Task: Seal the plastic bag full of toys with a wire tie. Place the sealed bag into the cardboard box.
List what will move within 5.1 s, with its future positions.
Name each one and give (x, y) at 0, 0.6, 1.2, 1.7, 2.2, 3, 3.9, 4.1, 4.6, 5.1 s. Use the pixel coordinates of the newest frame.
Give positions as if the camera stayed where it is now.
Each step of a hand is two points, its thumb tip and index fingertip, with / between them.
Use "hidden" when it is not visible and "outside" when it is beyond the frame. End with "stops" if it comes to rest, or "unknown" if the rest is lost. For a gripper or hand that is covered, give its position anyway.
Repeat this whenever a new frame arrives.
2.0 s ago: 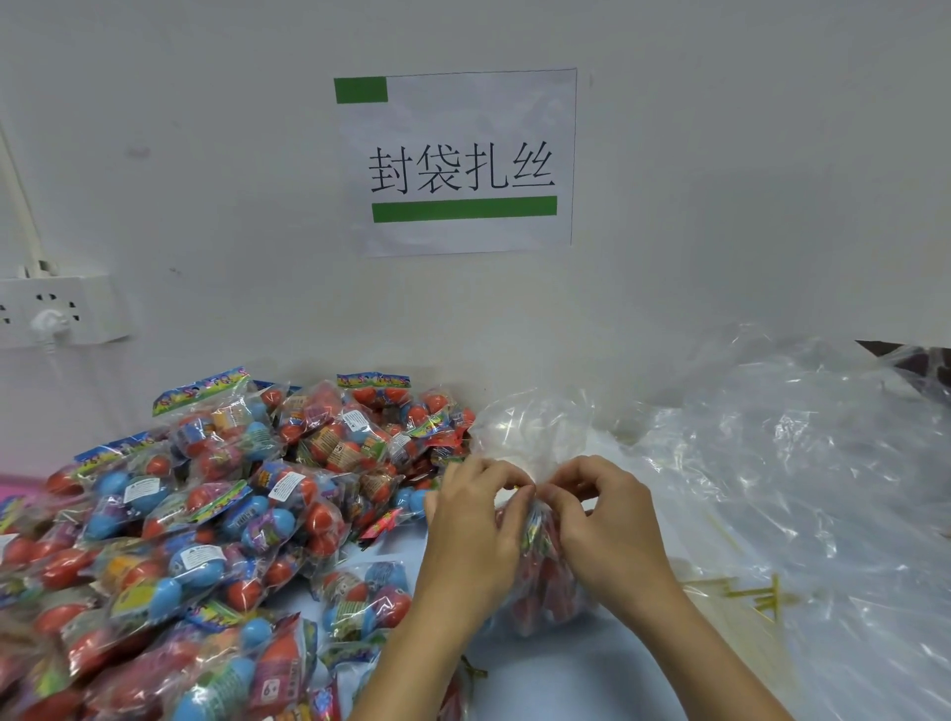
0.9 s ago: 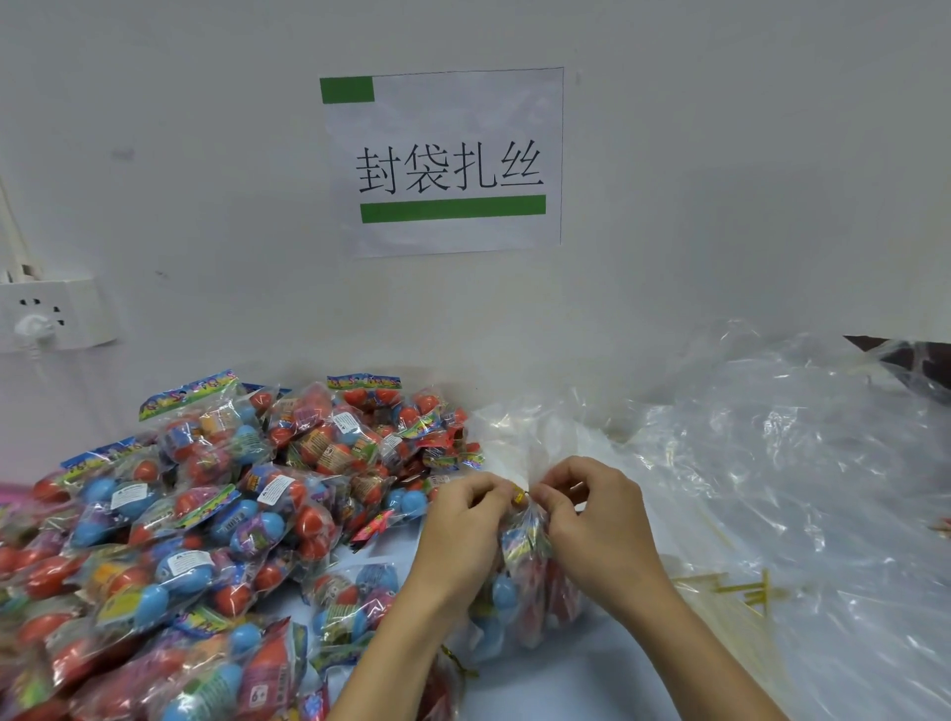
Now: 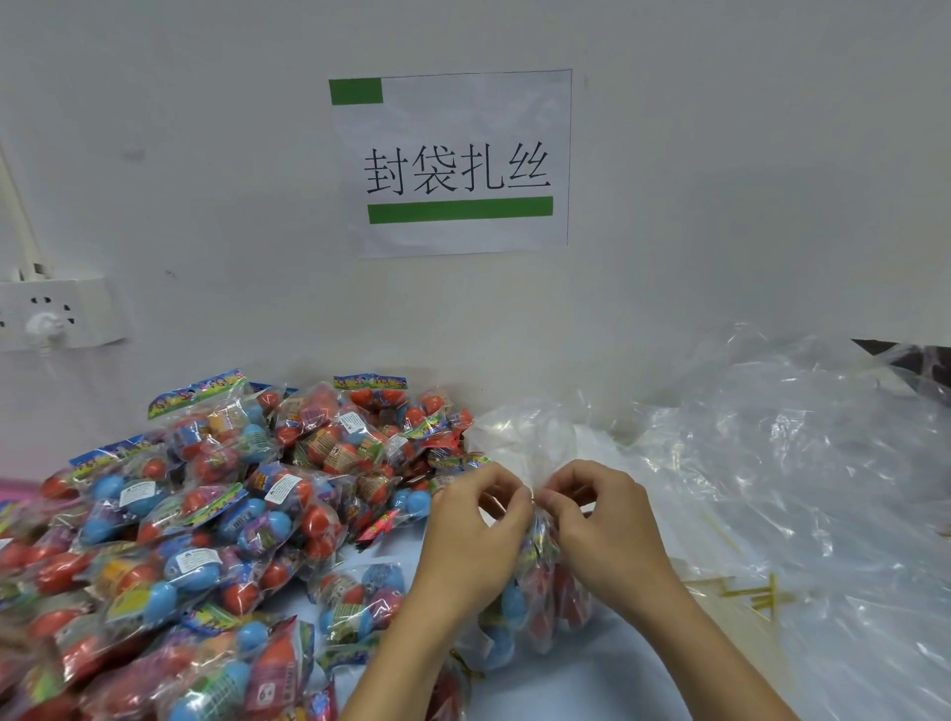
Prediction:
clear plastic bag filled with toys: (535, 583) (548, 577) (547, 499) (513, 466) (537, 492) (624, 435) hidden hidden hidden hidden
gold wire tie: (530, 497) (558, 501) hidden hidden hidden hidden hidden hidden hidden hidden
clear plastic bag: hidden hidden hidden hidden hidden hidden (793, 614) (835, 643) (828, 681) (612, 595)
left hand: (525, 488)/(530, 506) (550, 502)/(558, 496) (499, 447)/(546, 485) (541, 476)/(482, 417) (504, 450)/(483, 443) (495, 462)/(512, 465) (572, 543)/(591, 555) (572, 550)/(591, 559) (580, 552)/(603, 567) (595, 521)/(605, 525)
right hand: (541, 494)/(538, 506) (562, 483)/(556, 490) (612, 439)/(609, 451) (590, 450)/(538, 468) (549, 477)/(546, 462) (632, 443)/(639, 430) (695, 517)/(692, 528) (795, 541)/(810, 524) (817, 575)/(784, 567) (573, 478)/(545, 462)

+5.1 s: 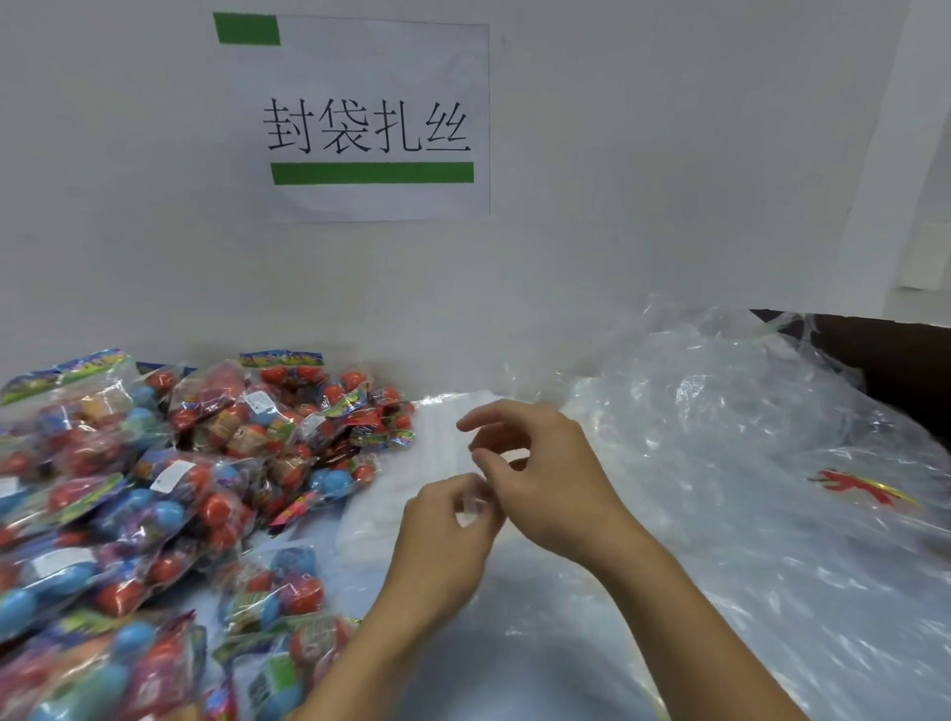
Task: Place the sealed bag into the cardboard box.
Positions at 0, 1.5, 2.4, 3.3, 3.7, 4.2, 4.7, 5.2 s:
clear plastic bag: (520, 557) (493, 422) (463, 426) (451, 444) (457, 455) (443, 445) (452, 461) (454, 462)
left hand: (508, 488)/(517, 491) (497, 466)/(482, 459) (467, 464)/(426, 445) (360, 472)/(372, 482) (418, 486)/(416, 443) (387, 473)/(348, 426) (368, 480)/(378, 444) (428, 463)/(398, 422)
right hand: (485, 447)/(455, 432) (547, 437)/(542, 428) (499, 458)/(489, 453) (530, 469)/(529, 476) (514, 474)/(503, 459) (506, 459)/(509, 437) (537, 466)/(518, 430) (524, 470)/(511, 453)

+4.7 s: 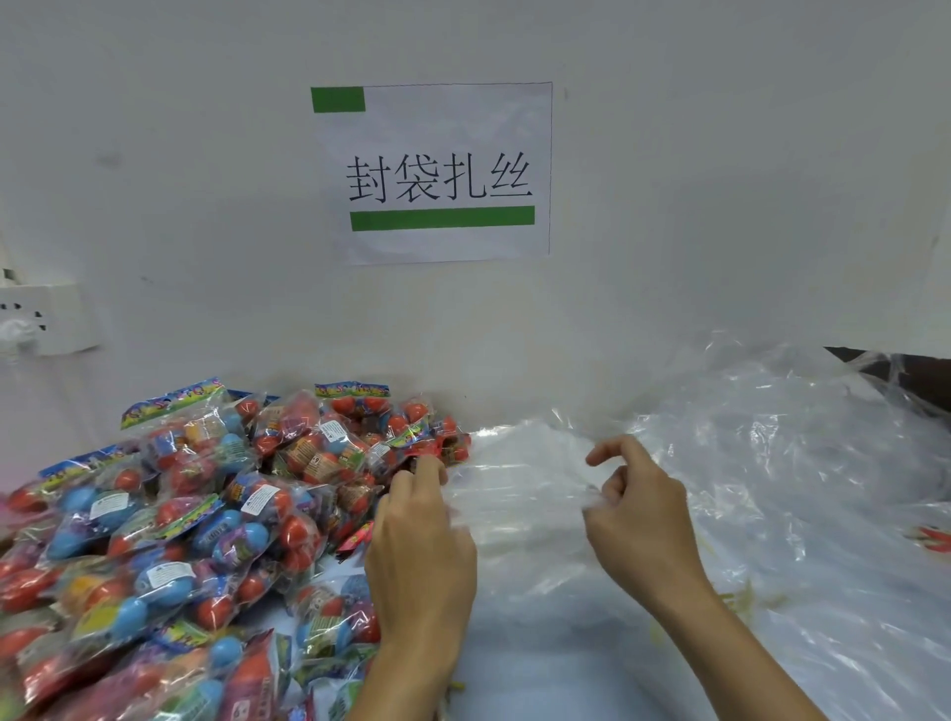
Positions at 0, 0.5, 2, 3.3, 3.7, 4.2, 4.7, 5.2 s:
clear plastic bag: (517, 498) (518, 499) (613, 422) stops
toy egg packet with red header: (336, 693) (336, 693) (434, 679) (547, 503) (552, 501) (547, 505) (521, 501) (513, 512)
toy egg packet with blue header: (336, 617) (336, 617) (336, 617) (336, 617) (321, 599) (360, 586) (433, 511) (460, 524)
left hand: (435, 512)/(446, 478) (493, 499)/(466, 457) (465, 488)/(482, 493) (570, 570)/(589, 527) (388, 587)/(381, 571) (360, 539)/(370, 545) (423, 475)/(435, 486) (420, 451)/(438, 486)
right hand: (602, 507)/(584, 470) (588, 510)/(577, 492) (448, 631)/(456, 593) (569, 496)/(543, 490) (588, 491)/(559, 489) (581, 493)/(552, 490) (547, 496)/(514, 487) (517, 497)/(492, 455)

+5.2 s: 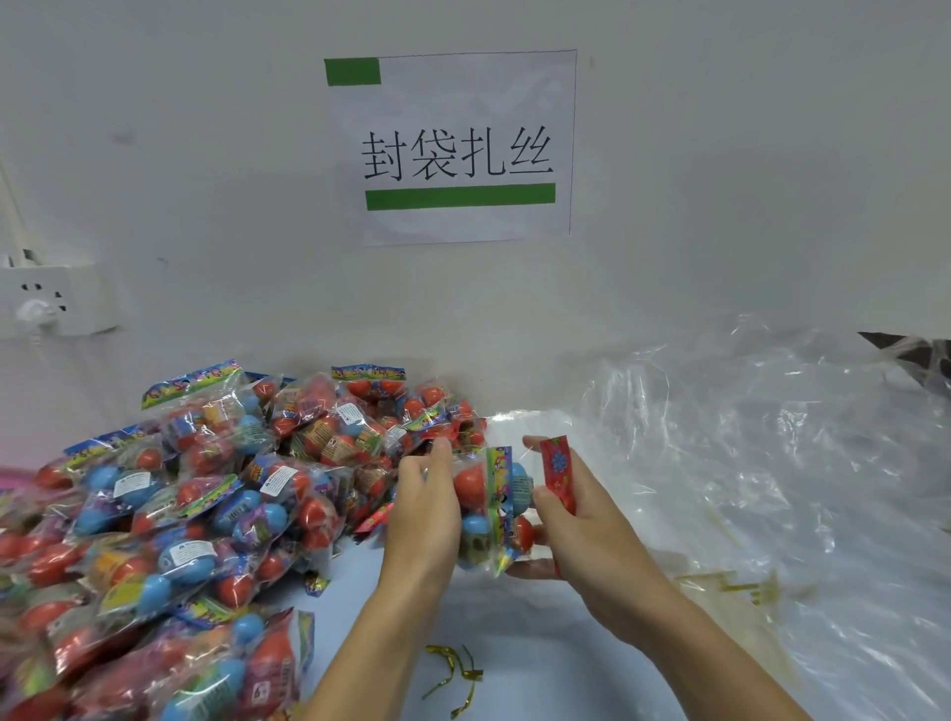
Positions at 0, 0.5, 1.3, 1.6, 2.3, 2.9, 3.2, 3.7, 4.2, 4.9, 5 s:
clear plastic bag: (639, 404) (639, 404) (639, 404) (639, 404) (639, 404) (639, 404) (639, 404) (639, 404) (639, 404) (639, 404) (567, 430)
toy egg packet with red header: (535, 498) (544, 513) (533, 512) (539, 514) (537, 522) (534, 527) (523, 529) (511, 545) (563, 506) (568, 586) (562, 605)
toy egg packet with blue header: (478, 508) (505, 488) (509, 476) (513, 470) (511, 476) (535, 475) (530, 478) (516, 486) (574, 458) (555, 530) (546, 556)
left hand: (438, 434)/(456, 470) (499, 454)/(504, 469) (526, 462)/(503, 466) (530, 464)/(503, 452) (522, 450)/(490, 455) (497, 441)/(515, 460) (485, 432)/(512, 458) (457, 440)/(493, 481) (433, 439)/(473, 452) (439, 448)/(459, 445) (464, 450)/(444, 410)
right hand: (537, 483)/(512, 439) (555, 465)/(520, 465) (523, 458)/(515, 454) (534, 468)/(523, 454) (516, 466)/(513, 477) (515, 473)/(502, 478) (500, 476)/(504, 480) (483, 491)/(482, 483) (555, 461)/(577, 466) (532, 519)/(562, 546) (523, 542)/(548, 558)

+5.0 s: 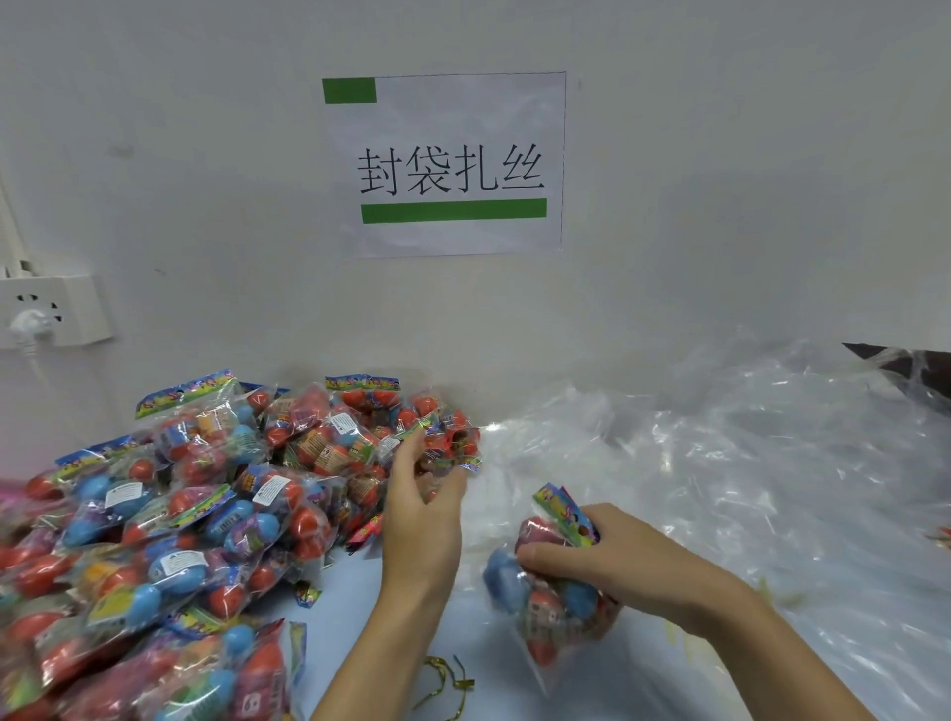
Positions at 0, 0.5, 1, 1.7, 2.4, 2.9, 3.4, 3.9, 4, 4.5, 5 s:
clear plastic bag: (557, 439) (414, 411) (436, 442) (465, 450) (468, 460) (479, 465) (465, 478) (472, 479) (469, 479) (496, 471) (504, 463)
toy egg packet with red header: (553, 612) (596, 528) (614, 466) (554, 510) (572, 501) (575, 504) (544, 552) (564, 498) (549, 501) (540, 498) (551, 508)
toy egg packet with blue header: (535, 562) (600, 484) (629, 423) (557, 452) (576, 446) (581, 449) (544, 489) (568, 449) (558, 449) (528, 490) (544, 493)
left hand: (456, 458)/(437, 419) (400, 448)/(400, 467) (456, 454)/(426, 412) (558, 533)/(577, 500) (502, 489)/(518, 447) (490, 467)/(525, 471) (448, 490)/(438, 461) (453, 512)/(442, 473) (443, 517)/(438, 477) (472, 490)/(479, 485) (511, 488)/(520, 493)
right hand: (514, 550)/(539, 566) (585, 473)/(592, 501) (624, 417)/(603, 416) (558, 442)/(522, 455) (575, 435)/(535, 461) (579, 438)/(556, 461) (545, 482)/(523, 503) (554, 448)/(555, 456) (560, 455)/(541, 450) (503, 526)/(536, 466) (517, 519)/(534, 480)

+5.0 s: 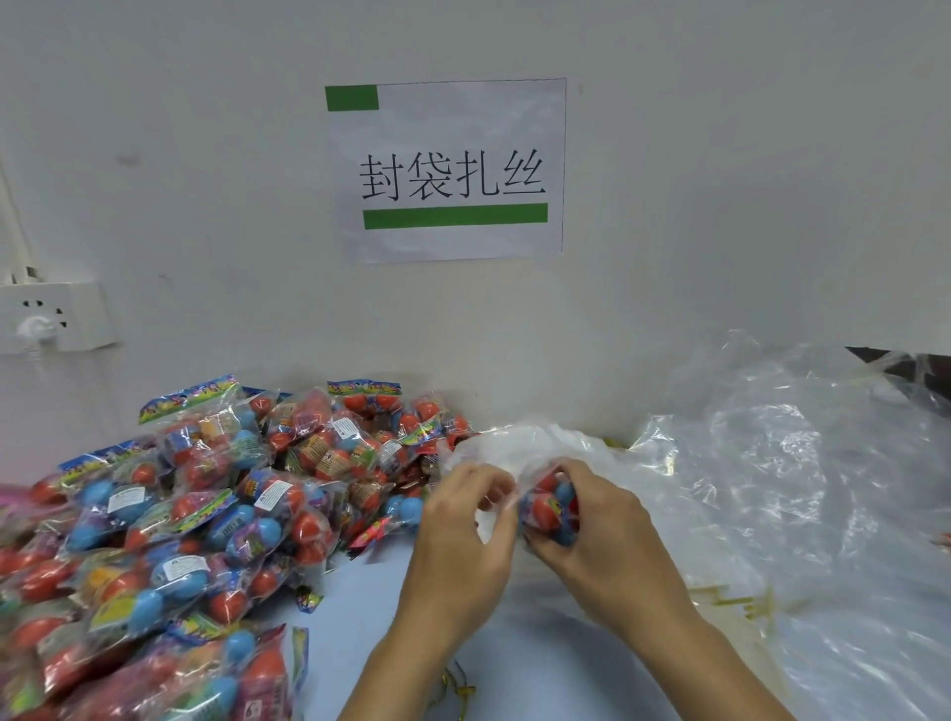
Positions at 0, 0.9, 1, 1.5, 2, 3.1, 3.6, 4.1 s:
clear plastic bag: (505, 468) (518, 437) (538, 442) (522, 443) (582, 417) (548, 451) (579, 461) (570, 472)
toy egg packet with red header: (553, 513) (563, 489) (580, 477) (555, 483) (597, 459) (585, 480) (602, 461) (574, 480)
toy egg packet with blue header: (545, 498) (545, 468) (562, 459) (555, 456) (608, 432) (582, 451) (597, 439) (559, 459)
left hand: (512, 493)/(521, 499) (537, 478)/(536, 489) (543, 479)/(539, 492) (511, 458)/(540, 463) (588, 508)/(566, 500) (530, 451)/(492, 449) (582, 498)/(548, 494) (540, 478)/(526, 505)
right hand: (518, 524)/(535, 485) (526, 488)/(543, 461) (544, 479)/(562, 454) (518, 482)/(521, 472) (573, 474)/(587, 477) (544, 479)/(564, 470) (576, 469)/(589, 472) (550, 486)/(558, 467)

